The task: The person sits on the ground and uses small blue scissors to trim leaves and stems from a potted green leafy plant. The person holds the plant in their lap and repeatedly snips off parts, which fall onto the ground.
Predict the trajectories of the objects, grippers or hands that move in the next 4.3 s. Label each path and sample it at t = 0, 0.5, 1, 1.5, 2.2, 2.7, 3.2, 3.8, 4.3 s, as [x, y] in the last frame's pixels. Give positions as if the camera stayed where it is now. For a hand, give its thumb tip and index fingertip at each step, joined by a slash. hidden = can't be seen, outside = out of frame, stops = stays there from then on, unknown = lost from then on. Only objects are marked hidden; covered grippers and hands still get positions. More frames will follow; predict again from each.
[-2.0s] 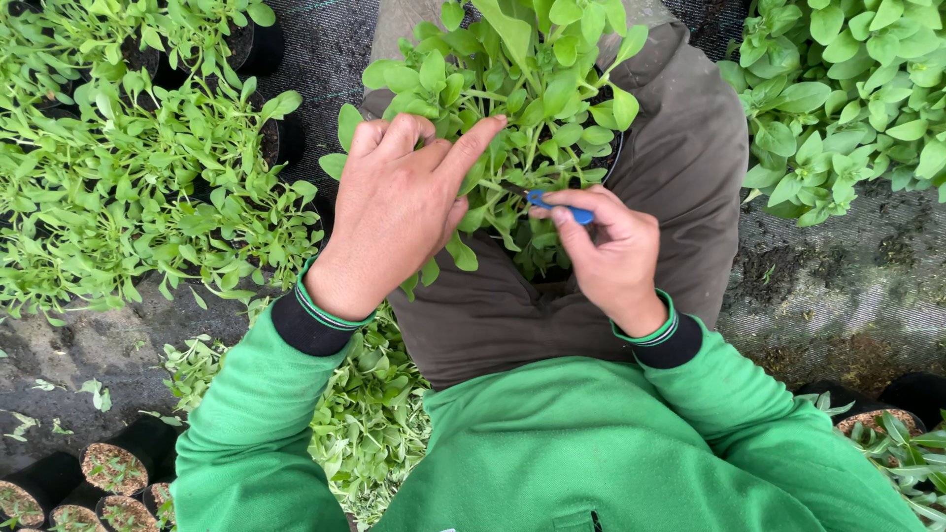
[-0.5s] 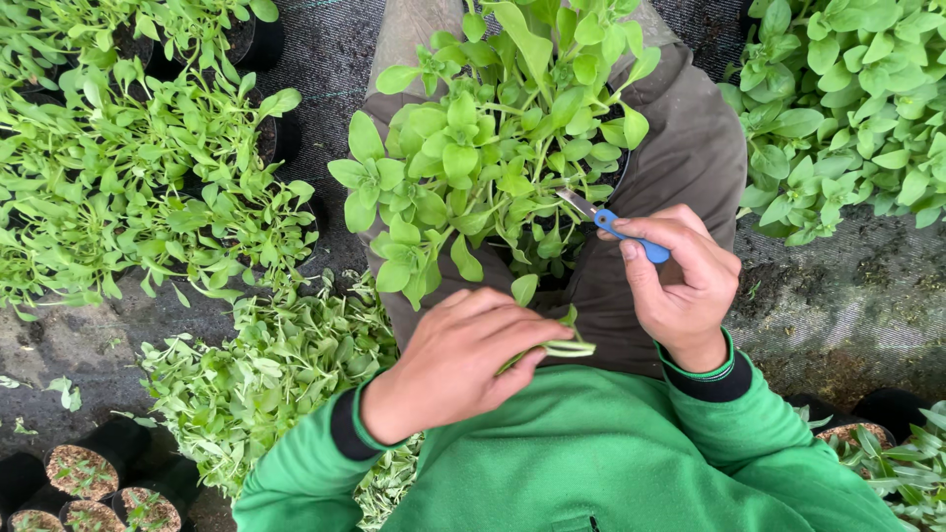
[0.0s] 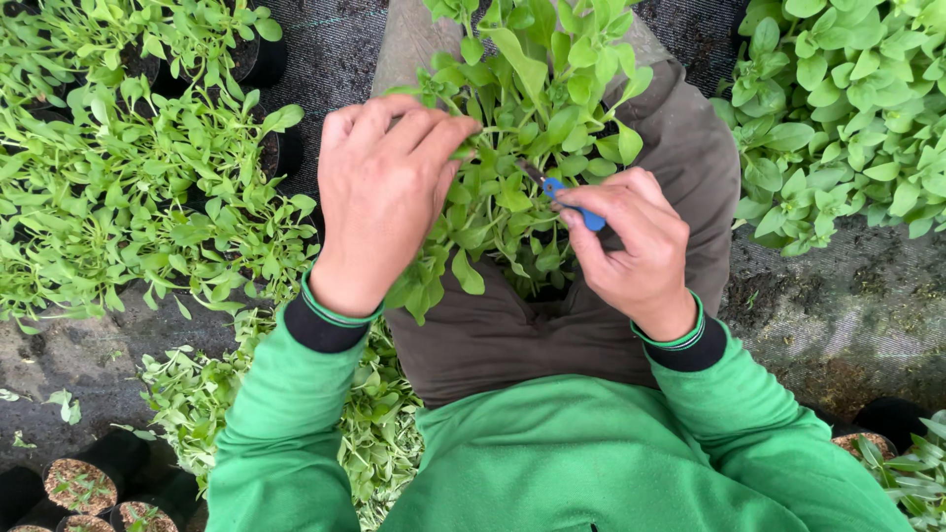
small blue scissors: [559, 192] [546, 164] [552, 209] [558, 188] [528, 190] [539, 178] [530, 159] [616, 251] [729, 370]
leafy sprig with pale stem: hidden hidden hidden hidden [433, 167] [342, 115] [460, 123] [437, 243] hidden
left hand: [461, 154]/[473, 111] [449, 147]/[451, 115] [456, 204]/[459, 168] [505, 96]/[492, 78] [432, 172]/[418, 154] [322, 122]/[311, 104] [479, 159]/[452, 87] [434, 240]/[422, 221] [481, 196]/[481, 164]
right hand: [567, 208]/[565, 195] [554, 183]/[549, 166] [560, 222]/[561, 210] [563, 199]/[566, 185] [542, 212]/[536, 194] [551, 200]/[546, 181] [541, 179]/[535, 162] [696, 297]/[722, 279] [675, 405]/[765, 353]

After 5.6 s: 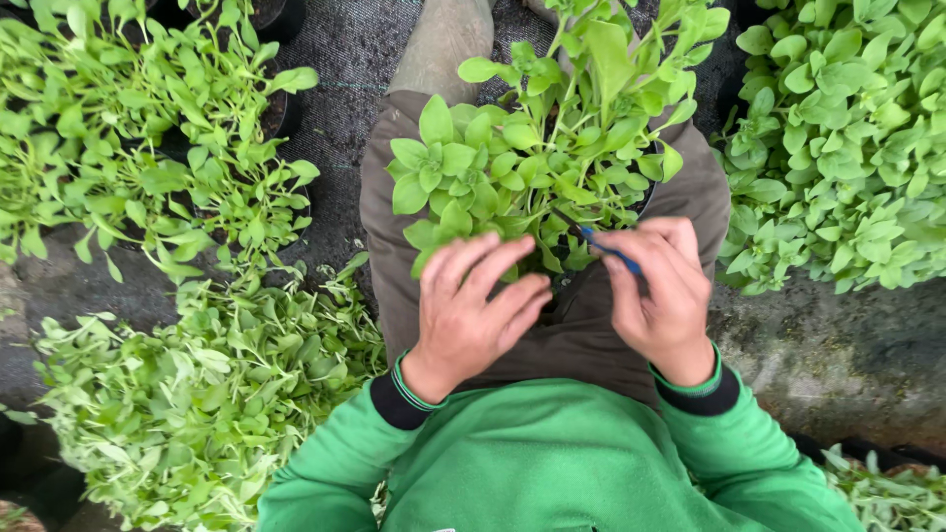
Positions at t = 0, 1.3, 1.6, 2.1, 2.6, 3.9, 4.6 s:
small blue scissors: [594, 239] [591, 224] [568, 244] [556, 250] [546, 242] hidden hidden
left hand: [544, 301]/[541, 283] [530, 347]/[547, 333] [565, 389]/[568, 354] [449, 254]/[465, 232] [459, 261]/[475, 248] [491, 232]/[492, 189] [483, 232]/[475, 221]
right hand: [612, 251]/[605, 236] [588, 223]/[578, 209] [567, 251]/[566, 237] [560, 266]/[554, 251] [555, 258]/[550, 241] [573, 198]/[558, 188] [570, 204]/[552, 192]

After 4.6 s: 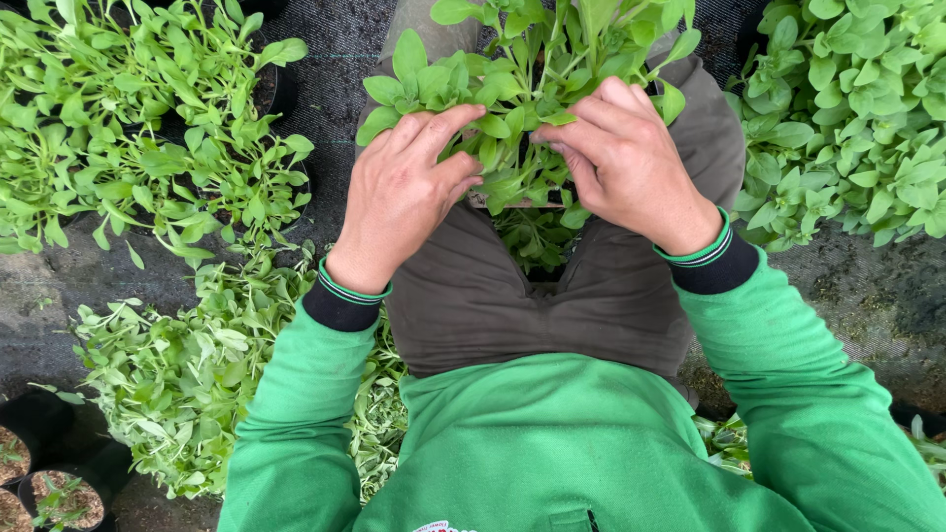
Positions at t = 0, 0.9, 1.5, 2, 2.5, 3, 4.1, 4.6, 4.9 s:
small blue scissors: hidden [531, 160] [523, 165] [513, 149] [506, 139] [665, 174] [661, 184] [684, 163] [691, 25]
leafy green plant in black pot: [550, 80] [550, 80] [550, 80] [550, 80] [550, 80] [550, 80] [564, 99] [558, 91] [540, 116]
green shoot with broad leaves: hidden [440, 125] [393, 89] hidden hidden hidden hidden hidden hidden
green leaf rosette cutting: hidden hidden hidden [426, 106] [438, 104] [359, 182] hidden hidden hidden
left hand: [472, 186]/[461, 173] [461, 164]/[461, 112] [371, 96]/[352, 79] [441, 137]/[382, 77] [432, 135]/[398, 75] [346, 214]/[322, 176] [433, 18]/[465, 35] [451, 25]/[491, 36] [441, 155]/[465, 131]
right hand: [562, 150]/[541, 136] [531, 172]/[525, 149] [529, 178]/[521, 157] [518, 164]/[508, 143] [508, 154]/[502, 131] [682, 182]/[685, 159] [641, 217]/[667, 174] [662, 194]/[689, 152] [705, 46]/[700, 17]

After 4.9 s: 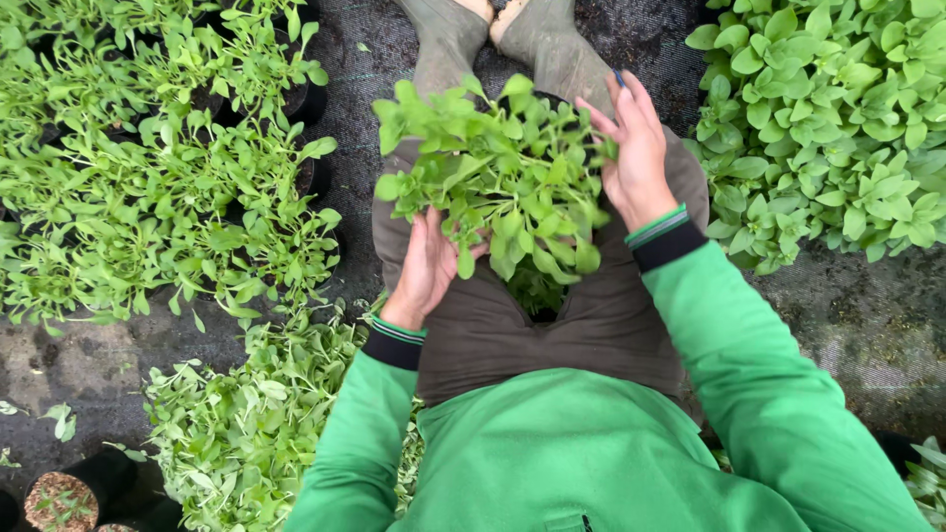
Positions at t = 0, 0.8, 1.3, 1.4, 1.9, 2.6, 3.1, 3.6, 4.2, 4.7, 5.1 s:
small blue scissors: [619, 80] [608, 231] [516, 232] [514, 231] [505, 239] [488, 218] [557, 250] [615, 249] [554, 232] [539, 222] [528, 210]
short green stem cutting: hidden hidden [455, 237] [451, 238] [463, 283] hidden hidden hidden hidden hidden hidden
curved leafy stem cutting: hidden hidden hidden hidden hidden [413, 179] [412, 259] hidden hidden hidden hidden
left hand: [413, 211]/[443, 191] [479, 261]/[463, 225] [456, 250]/[448, 233] [455, 249]/[445, 234] [458, 303]/[450, 275] [427, 206]/[427, 181] [415, 275]/[399, 259] [520, 260]/[507, 228] [477, 194]/[487, 175] [476, 182]/[502, 154] [481, 191]/[494, 177]
right hand: [631, 94]/[630, 72] [613, 247]/[622, 237] [520, 247]/[515, 231] [519, 244]/[514, 230] [512, 252]/[508, 239] [490, 231]/[486, 211] [568, 258]/[568, 244] [629, 258]/[627, 246] [561, 246]/[559, 232] [547, 234]/[543, 220] [532, 222]/[527, 207]

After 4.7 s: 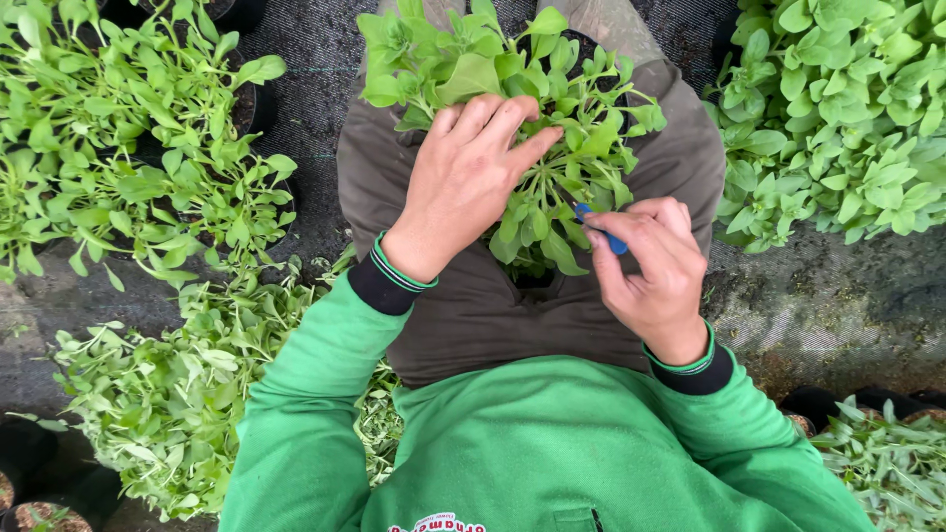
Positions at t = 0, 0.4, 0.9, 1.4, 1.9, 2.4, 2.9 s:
small blue scissors: [588, 217] [573, 199] [572, 196] [588, 208] stops
small leaf with pale stalk: hidden hidden hidden hidden [454, 287] [573, 84] [494, 292]
left hand: [515, 159]/[552, 127] [521, 172]/[538, 156] [517, 176]/[515, 160] [516, 200]/[518, 186] [497, 280]/[502, 259] [612, 133]/[609, 114] [520, 288]/[518, 275]
right hand: [594, 231]/[597, 217] [573, 211]/[574, 197] [571, 207]/[575, 192] [588, 218]/[597, 204] [581, 215]/[590, 199] [594, 219]/[599, 200] [596, 217]/[594, 207]

